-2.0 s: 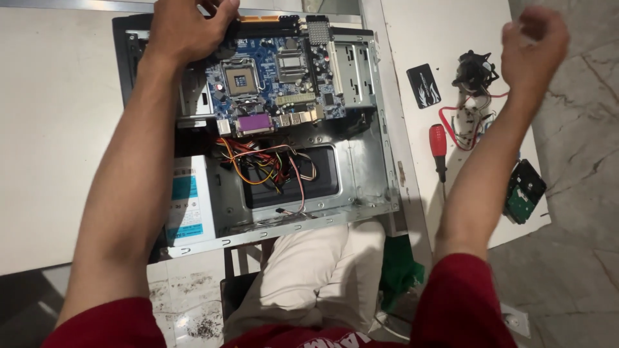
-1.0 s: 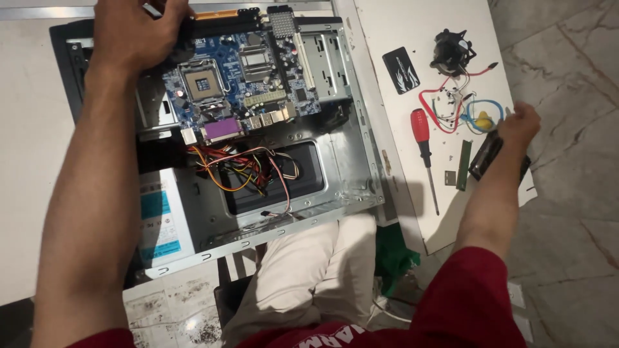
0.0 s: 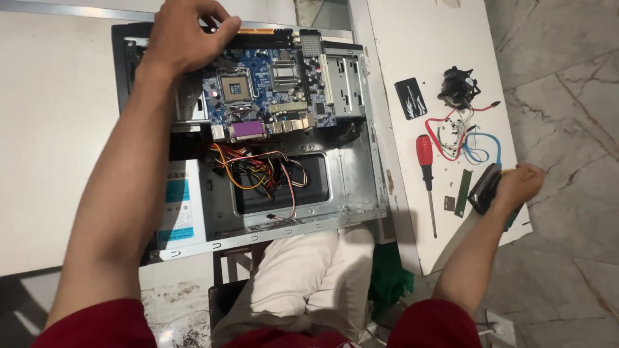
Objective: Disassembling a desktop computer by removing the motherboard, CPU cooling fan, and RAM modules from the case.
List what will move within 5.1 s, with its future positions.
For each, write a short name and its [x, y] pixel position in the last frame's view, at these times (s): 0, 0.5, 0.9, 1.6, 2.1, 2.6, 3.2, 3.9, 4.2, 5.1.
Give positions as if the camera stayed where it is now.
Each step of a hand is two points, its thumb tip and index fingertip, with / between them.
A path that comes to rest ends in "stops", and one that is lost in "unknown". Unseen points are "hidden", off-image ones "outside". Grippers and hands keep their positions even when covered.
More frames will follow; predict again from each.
small yellow tool: [457, 134] [407, 94] [339, 73] [346, 79] [335, 70] [341, 62] [337, 59] [332, 69] [323, 63] hidden
left hand: [235, 27]/[226, 23] [246, 43]/[234, 32] [244, 41]/[232, 29] [248, 44]/[234, 34] stops
right hand: [528, 170]/[521, 167] [384, 89]/[380, 78] [318, 62]/[335, 73] [320, 73]/[335, 92] [309, 61]/[313, 58] [305, 67]/[324, 37] [305, 65]/[318, 44] [304, 65]/[304, 63] [296, 68]/[297, 61] [295, 69]/[300, 60]

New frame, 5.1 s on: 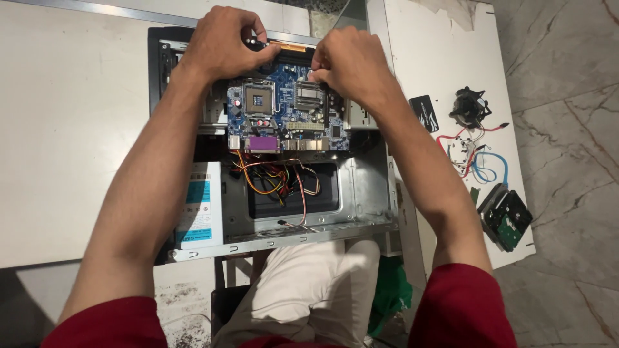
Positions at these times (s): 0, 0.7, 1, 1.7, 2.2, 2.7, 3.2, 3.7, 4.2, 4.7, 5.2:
small yellow tool: hidden hidden hidden [439, 54] [487, 163] [470, 170] [438, 127] [371, 114] hidden hidden hidden
left hand: [274, 53]/[259, 43] [273, 54]/[259, 43] [272, 54]/[260, 44] [276, 52]/[262, 43] [276, 51]/[266, 42] [276, 49]/[264, 41] [275, 46]/[263, 39] [272, 43]/[262, 38] [274, 38]/[265, 35] [273, 38]/[266, 36] [264, 20]/[278, 27]
right hand: [315, 77]/[321, 70] [311, 77]/[322, 73] [317, 80]/[328, 70] [403, 62]/[412, 52] [465, 144]/[467, 139] [459, 141]/[460, 137] [416, 112]/[412, 107] [350, 106]/[349, 105] [348, 86]/[349, 107] [348, 86]/[360, 113] [352, 86]/[361, 110]

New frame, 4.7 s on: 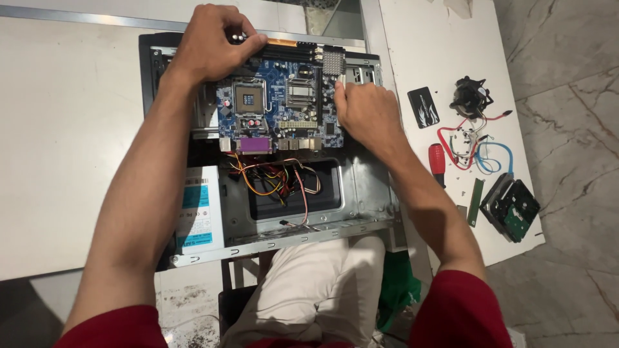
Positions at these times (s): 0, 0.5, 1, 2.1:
blue motherboard: [282, 98] [284, 97] [287, 110] [441, 56]
left hand: [261, 41]/[253, 40] [247, 24]/[263, 30] [246, 36]/[282, 46] [261, 45]/[275, 52]
right hand: [340, 85]/[353, 112] [343, 85]/[355, 109] [352, 104]/[358, 131] [475, 81]/[473, 96]

